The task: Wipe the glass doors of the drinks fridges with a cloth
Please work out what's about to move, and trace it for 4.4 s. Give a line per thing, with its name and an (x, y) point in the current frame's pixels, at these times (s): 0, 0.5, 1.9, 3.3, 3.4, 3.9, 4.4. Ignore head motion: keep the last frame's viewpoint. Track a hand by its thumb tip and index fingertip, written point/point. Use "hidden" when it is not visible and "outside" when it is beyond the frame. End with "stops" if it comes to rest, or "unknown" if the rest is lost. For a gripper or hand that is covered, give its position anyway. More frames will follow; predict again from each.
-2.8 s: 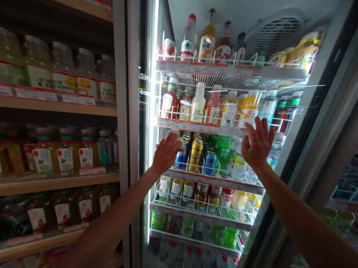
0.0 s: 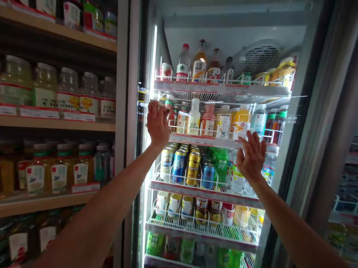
crumpled beige cleaning cloth: (158, 113) (166, 104) (193, 117) (266, 134) (262, 136) (259, 152) (230, 158)
left hand: (170, 120)/(171, 106) (178, 111)/(180, 98) (194, 129)/(200, 115) (180, 163)/(178, 149) (180, 164)/(177, 151) unknown
right hand: (239, 149)/(239, 137) (239, 149)/(240, 137) (241, 150)/(243, 136) (256, 140)/(267, 126) (256, 142)/(269, 129) (249, 160)/(259, 148) (227, 169)/(233, 156)

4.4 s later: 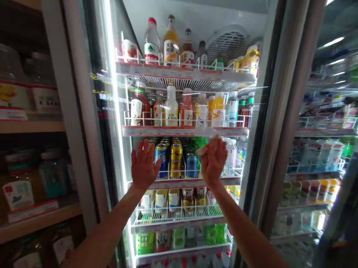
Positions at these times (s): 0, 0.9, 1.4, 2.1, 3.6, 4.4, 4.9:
crumpled beige cleaning cloth: (210, 145) (232, 166) (214, 177) (207, 176) (147, 159) (136, 172) (181, 163)
left hand: (160, 159)/(154, 145) (160, 179)/(158, 168) (160, 193)/(158, 182) (155, 198)/(155, 183) (121, 222)/(119, 203) (111, 224)/(108, 205) (141, 203)/(139, 186)
right hand: (208, 156)/(212, 143) (225, 177)/(233, 165) (211, 189)/(216, 177) (203, 184)/(201, 173) (146, 176)/(137, 165) (137, 190)/(126, 182) (181, 181)/(175, 170)

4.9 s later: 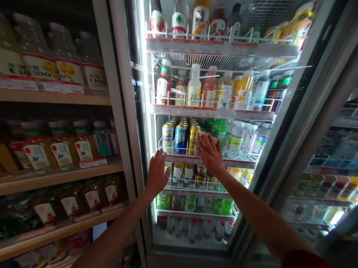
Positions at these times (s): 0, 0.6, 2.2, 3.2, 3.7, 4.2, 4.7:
crumpled beige cleaning cloth: (202, 140) (221, 157) (288, 75) (247, 74) (211, 84) (213, 83) (202, 81)
left hand: (168, 168)/(167, 154) (183, 154)/(184, 139) (178, 121)/(176, 105) (176, 122)/(176, 105) (180, 119)/(181, 102) (231, 91)/(225, 75) (212, 84)/(215, 69)
right hand: (201, 156)/(197, 145) (222, 162)/(217, 153) (274, 89)/(284, 68) (242, 83)/(244, 64) (209, 96)/(209, 73) (239, 94)/(256, 67) (245, 92)/(256, 69)

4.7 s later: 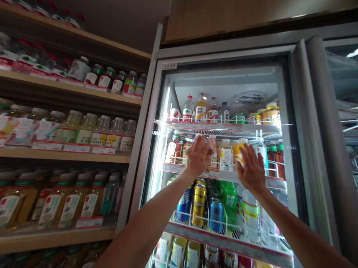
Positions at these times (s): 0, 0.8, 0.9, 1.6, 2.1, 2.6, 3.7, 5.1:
crumpled beige cleaning cloth: (200, 151) (182, 140) (195, 145) (172, 140) (169, 139) (177, 140) (195, 162) (199, 156)
left hand: (208, 154)/(208, 143) (188, 136)/(186, 127) (202, 144)/(203, 135) (180, 139)/(180, 131) (178, 137)/(176, 129) (185, 140)/(185, 131) (197, 169)/(202, 162) (201, 163)/(206, 157)
right hand: (237, 162)/(240, 147) (249, 160)/(250, 146) (249, 159)/(250, 147) (249, 160)/(249, 148) (249, 160)/(249, 148) stops

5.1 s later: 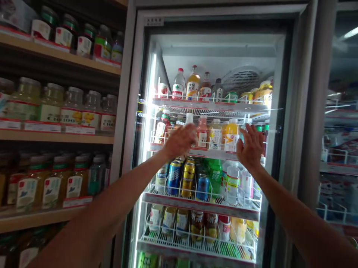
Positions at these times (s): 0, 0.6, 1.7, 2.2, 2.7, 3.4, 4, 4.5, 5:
crumpled beige cleaning cloth: (189, 135) (192, 127) (178, 144) (149, 147) (159, 170) (147, 151) (173, 178) (167, 152) (206, 137)
left hand: (190, 141)/(196, 135) (199, 129)/(202, 119) (183, 158)/(186, 147) (154, 154)/(154, 142) (158, 177)/(165, 169) (156, 160)/(159, 150) (169, 178)/(177, 171) (168, 160)/(164, 141) (154, 156)/(151, 141)

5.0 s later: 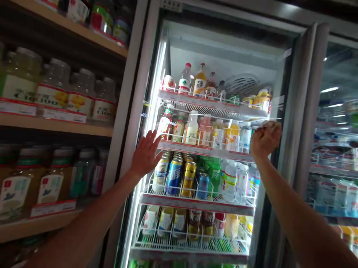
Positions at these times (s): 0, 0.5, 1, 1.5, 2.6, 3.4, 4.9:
crumpled beige cleaning cloth: (221, 134) (259, 121) (270, 135) (256, 143) (210, 163) (236, 172) (203, 212)
left hand: (162, 151)/(162, 135) (162, 151)/(162, 135) (162, 151)/(162, 135) (177, 167)/(181, 152) (178, 168)/(181, 153) unknown

